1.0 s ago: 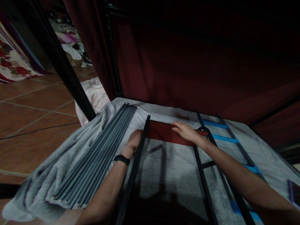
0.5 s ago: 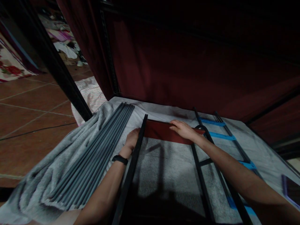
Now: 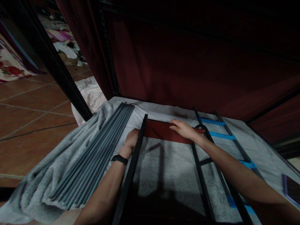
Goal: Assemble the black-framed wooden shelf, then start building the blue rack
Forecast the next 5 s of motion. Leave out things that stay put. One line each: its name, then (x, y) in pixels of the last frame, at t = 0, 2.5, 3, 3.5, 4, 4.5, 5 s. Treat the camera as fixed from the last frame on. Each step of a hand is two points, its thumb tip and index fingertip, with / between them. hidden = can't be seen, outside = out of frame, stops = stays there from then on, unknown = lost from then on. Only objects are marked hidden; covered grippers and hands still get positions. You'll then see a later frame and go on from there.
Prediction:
right hand: (170, 127)/(168, 126) (170, 127)/(168, 126) (170, 127)/(168, 126) (171, 127)/(167, 123) (171, 128)/(167, 123) (176, 132)/(171, 122) (253, 158)/(246, 149)

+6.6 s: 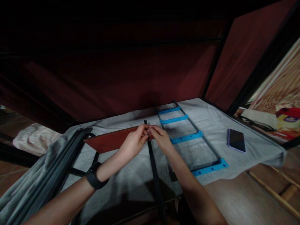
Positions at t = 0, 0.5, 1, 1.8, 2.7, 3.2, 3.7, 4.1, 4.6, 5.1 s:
small silver screw: (148, 131) (149, 129) (150, 127) (148, 126) (148, 127) (148, 125) (148, 125) (147, 125) (148, 125) hidden
left hand: (146, 136)/(148, 130) (139, 128)/(139, 122) (142, 128)/(144, 126) (145, 129)/(145, 129) (143, 128)/(146, 123) stops
right hand: (150, 129)/(147, 129) (157, 124)/(158, 124) (152, 124)/(152, 123) (148, 124)/(148, 124) (148, 124)/(146, 126) (150, 122)/(147, 125) (149, 123)/(148, 125) (147, 125)/(146, 125) stops

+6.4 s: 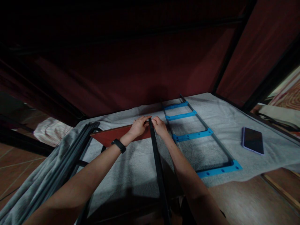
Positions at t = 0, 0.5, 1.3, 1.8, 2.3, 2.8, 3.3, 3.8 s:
right hand: (153, 120)/(152, 123) (153, 120)/(152, 124) (159, 135)/(156, 135) stops

